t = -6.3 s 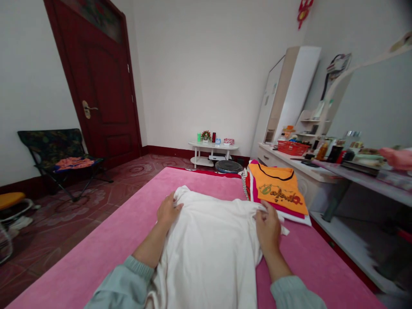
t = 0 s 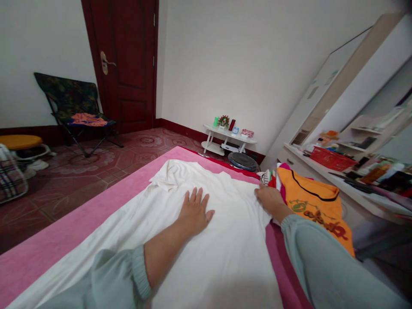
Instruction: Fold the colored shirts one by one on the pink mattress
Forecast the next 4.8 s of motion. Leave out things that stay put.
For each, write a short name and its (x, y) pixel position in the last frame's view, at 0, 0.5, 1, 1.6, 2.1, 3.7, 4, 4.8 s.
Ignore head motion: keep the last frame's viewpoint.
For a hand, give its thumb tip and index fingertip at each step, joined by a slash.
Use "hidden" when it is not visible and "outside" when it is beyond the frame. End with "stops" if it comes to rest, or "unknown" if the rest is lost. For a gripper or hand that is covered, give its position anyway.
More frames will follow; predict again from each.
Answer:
white t-shirt: (209, 245) (206, 242) (200, 245) (200, 246) (196, 237) (197, 228) (202, 229) (188, 252)
right hand: (261, 195)/(258, 197) (242, 185)/(242, 180) unknown

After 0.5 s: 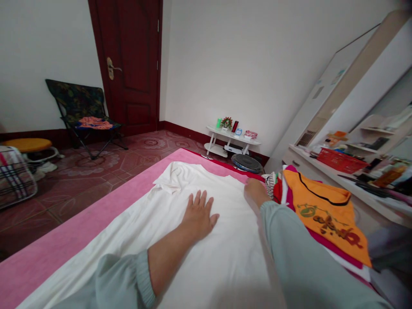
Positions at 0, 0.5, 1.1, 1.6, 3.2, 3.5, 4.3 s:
white t-shirt: (211, 247) (205, 250) (204, 251) (201, 242) (202, 232) (206, 234) (193, 257)
left hand: (218, 214)/(213, 198) (219, 214)/(214, 198) (219, 214)/(213, 198) (201, 204)/(193, 189) (209, 180)/(209, 176) (217, 191)/(212, 183) (184, 216)/(185, 198)

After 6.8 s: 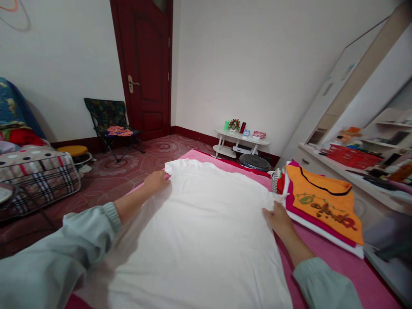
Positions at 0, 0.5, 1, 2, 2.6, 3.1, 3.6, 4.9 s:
white t-shirt: (206, 227) (207, 225) (218, 230) (213, 245) (227, 233) (224, 227) (221, 222) (211, 243)
left hand: (169, 181)/(166, 178) (178, 169)/(170, 163) unknown
right hand: (256, 206)/(262, 200) (238, 209)/(238, 203) (240, 210)/(239, 202) (222, 192)/(226, 186) (233, 193)/(236, 191) (243, 189)/(245, 184) (241, 181)/(240, 181) (215, 214)/(215, 200)

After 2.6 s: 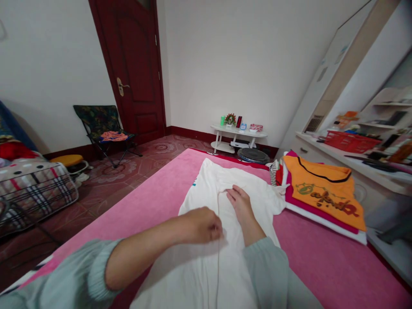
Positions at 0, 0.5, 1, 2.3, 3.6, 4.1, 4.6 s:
white t-shirt: (225, 230) (224, 223) (221, 218) (211, 240) (212, 260) (226, 234) (233, 222)
left hand: (208, 259)/(210, 260) (208, 196)/(206, 186) (209, 195)/(206, 185) (209, 196)/(206, 185) outside (224, 203)/(221, 189) (223, 200)/(219, 188)
right hand: (230, 188)/(234, 185) (241, 183)/(243, 178) (239, 175)/(238, 175) (213, 211)/(213, 197) outside outside unknown

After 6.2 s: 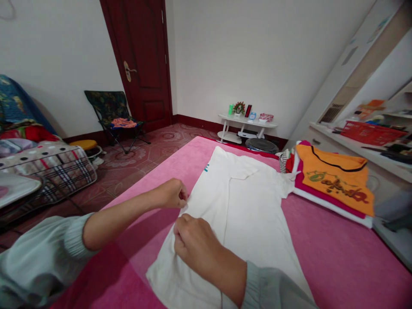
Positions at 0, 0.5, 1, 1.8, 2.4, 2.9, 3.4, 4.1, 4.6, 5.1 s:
white t-shirt: (235, 210) (236, 208) (240, 210) (224, 205) (227, 212) (217, 200) (224, 202) (225, 198) stops
left hand: (182, 204)/(184, 207) (218, 189)/(221, 183) (231, 183)/(230, 174) (221, 166)/(221, 163) (224, 170)/(225, 167) (225, 172)/(226, 167) (230, 183)/(234, 178) (229, 171)/(232, 169) (232, 174)/(235, 178) (232, 173)/(234, 179)
right hand: (181, 238)/(177, 237) (212, 238)/(204, 232) (276, 190)/(278, 186) (224, 169)/(224, 168) (256, 246)/(251, 226) (223, 208)/(220, 207) (238, 154)/(239, 159) (237, 153)/(236, 151) (257, 158)/(257, 159) (256, 154)/(255, 155)

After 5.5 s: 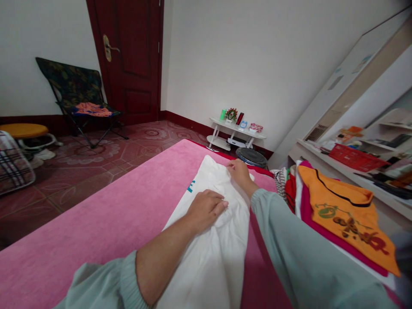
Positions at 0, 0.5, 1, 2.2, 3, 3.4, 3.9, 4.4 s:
white t-shirt: (216, 236) (216, 236) (211, 237) (219, 235) (253, 286) (254, 283) (259, 290) (259, 288)
left hand: (227, 203)/(229, 208) (226, 199)/(226, 207) (213, 189)/(217, 195) (213, 202)/(214, 177) outside outside outside outside
right hand: (229, 169)/(226, 168) (222, 169)/(219, 163) (234, 185)/(237, 176) (270, 216)/(266, 205) outside outside outside outside

